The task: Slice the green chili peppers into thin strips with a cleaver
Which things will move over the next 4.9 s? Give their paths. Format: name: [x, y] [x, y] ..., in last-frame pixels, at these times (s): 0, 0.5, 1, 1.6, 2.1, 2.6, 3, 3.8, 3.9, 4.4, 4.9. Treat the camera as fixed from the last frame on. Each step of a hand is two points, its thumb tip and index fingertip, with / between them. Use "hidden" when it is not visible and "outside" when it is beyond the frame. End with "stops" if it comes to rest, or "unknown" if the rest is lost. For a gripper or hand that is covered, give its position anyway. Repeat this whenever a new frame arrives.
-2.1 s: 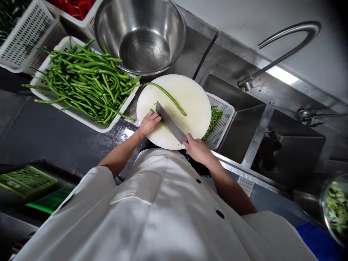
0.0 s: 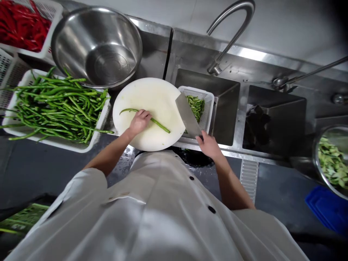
steel cleaver: [190, 120] [176, 132] [171, 128] [167, 129] [155, 120] [154, 118] [148, 117] [163, 125] [161, 128] [163, 133] [164, 131]
long curved green chili pepper: [148, 117] [148, 116] [147, 117] [142, 115] [139, 114] [138, 114] [140, 117] [141, 124] [142, 126] [149, 131] [151, 128]
left hand: [149, 118]/[153, 118] [159, 126]/[163, 126] [158, 126]/[162, 126] [146, 119]/[150, 119] [146, 119]/[150, 119] [136, 113]/[139, 114] [136, 116]/[141, 116] [137, 123]/[141, 121] [138, 125]/[142, 124] [145, 128]/[149, 128] [146, 127]/[151, 127]
right hand: [196, 137]/[197, 134] [190, 148]/[191, 145] [184, 142]/[185, 139] [177, 143]/[178, 139] [169, 136]/[171, 131] [166, 132]/[168, 127] [163, 131]/[165, 127] [176, 139]/[178, 136] [175, 143]/[177, 140] [175, 147]/[177, 144] [177, 147]/[178, 144]

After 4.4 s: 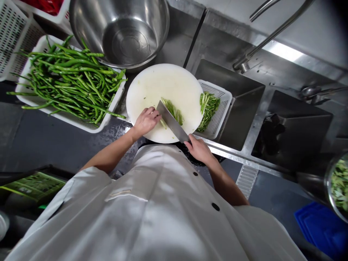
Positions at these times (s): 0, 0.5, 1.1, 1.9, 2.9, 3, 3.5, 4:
steel cleaver: [175, 125] [177, 124] [167, 116] [176, 125] [176, 106] [178, 114] [179, 128] [179, 131]
long curved green chili pepper: [161, 121] [163, 118] [163, 118] [158, 113] hidden hidden hidden hidden
green chili pepper: hidden hidden hidden hidden [150, 117] [155, 118] [160, 116] [159, 116]
pile of green chili strips: [173, 112] [173, 112] [173, 112] [173, 112] [174, 102] [174, 101] [176, 105] [176, 105]
left hand: [157, 117]/[160, 118] [158, 117]/[163, 118] [159, 117]/[163, 119] [156, 111]/[157, 114] [142, 115]/[147, 113] [152, 117]/[156, 117] [156, 118]/[160, 119] [160, 121]/[163, 121]
right hand: [186, 142]/[187, 139] [188, 143]/[189, 140] [179, 134]/[180, 130] [186, 147]/[188, 143] [187, 123]/[188, 121] [188, 132]/[190, 129] [192, 146]/[193, 143] [190, 147]/[191, 145]

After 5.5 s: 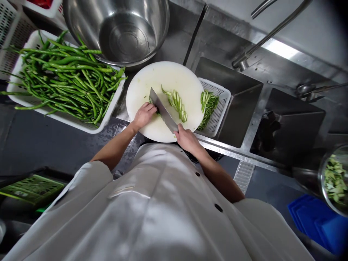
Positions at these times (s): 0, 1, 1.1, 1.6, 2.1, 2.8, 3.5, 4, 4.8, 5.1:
steel cleaver: [165, 115] [166, 115] [166, 115] [163, 115] [173, 107] [160, 117] [175, 126] [173, 125] [170, 127] [163, 118]
green chili pepper: hidden hidden hidden hidden [59, 93] [144, 108] [154, 116] stops
left hand: [152, 110]/[157, 112] [150, 107]/[155, 108] [151, 106]/[154, 109] [120, 98]/[120, 99] [61, 87]/[64, 94] [134, 103]/[132, 109] [151, 115]/[156, 113] [149, 115]/[153, 115] [152, 113]/[156, 115] [151, 113]/[155, 115]
right hand: [177, 134]/[179, 129] [176, 133]/[178, 130] [175, 133]/[177, 130] [175, 132]/[175, 129] [182, 123]/[182, 124] [172, 135]/[173, 130] [187, 144]/[188, 141] [185, 144]/[186, 141] [180, 143]/[180, 141] [173, 137]/[176, 133]

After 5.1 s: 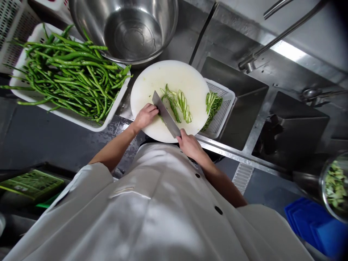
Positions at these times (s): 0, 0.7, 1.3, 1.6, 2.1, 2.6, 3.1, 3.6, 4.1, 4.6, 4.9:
steel cleaver: [168, 118] [189, 111] [179, 121] [176, 125] [177, 123] [167, 124] [178, 128] [181, 126] [180, 128] [172, 126] [167, 118]
green chili pepper: [158, 114] [160, 108] [155, 113] [158, 115] [158, 112] [151, 115] [164, 116] [164, 116] [163, 117] hidden hidden
left hand: [156, 112]/[159, 114] [156, 101]/[161, 102] [149, 109]/[154, 110] [154, 114]/[158, 114] [155, 112]/[157, 111] [147, 113]/[148, 114] [160, 114]/[164, 116] [162, 114]/[164, 115] [159, 113]/[162, 118] [124, 100]/[126, 101] [109, 103]/[106, 105]
right hand: [178, 137]/[180, 133] [193, 140]/[194, 136] [188, 139]/[187, 136] [187, 142]/[187, 139] [188, 142]/[188, 139] [179, 143]/[180, 139] [189, 147]/[190, 142] [190, 145]/[189, 142] [190, 145]/[189, 145] [185, 141]/[184, 140] [180, 131]/[179, 132]

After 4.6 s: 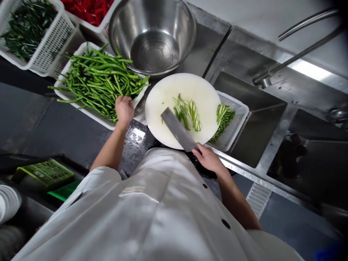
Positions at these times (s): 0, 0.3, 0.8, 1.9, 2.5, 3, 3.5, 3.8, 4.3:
steel cleaver: [180, 132] [176, 124] [187, 122] [183, 139] [173, 126] [170, 124] [166, 119] [173, 125] [186, 118]
green chili pepper: hidden [116, 105] [165, 121] [167, 126] [166, 126] [162, 121] [161, 118] hidden hidden
left hand: [139, 104]/[141, 105] [125, 106]/[123, 107] [160, 121]/[164, 122] [164, 124]/[167, 125] [163, 123]/[167, 125] [159, 118]/[161, 119] [158, 118]/[162, 119] [134, 100]/[135, 101] [112, 88]/[108, 91]
right hand: [192, 147]/[191, 147] [188, 138]/[187, 139] [196, 140]/[195, 140] [194, 159]/[195, 156] [184, 149]/[185, 145] [178, 143]/[180, 140] [178, 138]/[179, 135] [184, 144]/[184, 142] [195, 135]/[195, 134]

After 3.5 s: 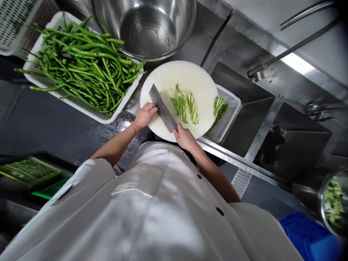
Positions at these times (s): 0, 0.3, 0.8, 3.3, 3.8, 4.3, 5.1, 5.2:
steel cleaver: [164, 112] [171, 118] [185, 111] [211, 122] [166, 117] [236, 103] [245, 147] [242, 139]
bunch of green chili peppers: hidden hidden [89, 63] [68, 8] [78, 23] outside [182, 82] [181, 83]
pile of green chili strips: [185, 104] [185, 104] [190, 105] [219, 114] stops
left hand: [155, 110]/[159, 112] [129, 90]/[129, 91] [101, 74]/[98, 78] [79, 36]/[72, 36] [94, 42]/[64, 37] [112, 31]/outside [177, 90]/[177, 72] [179, 94]/[180, 73]
right hand: [176, 131]/[177, 128] [183, 138]/[182, 135] [194, 128]/[193, 127] [214, 136]/[214, 137] [174, 133]/[175, 134] [227, 112]/[230, 115] [237, 157]/[236, 161] [234, 152]/[233, 156]

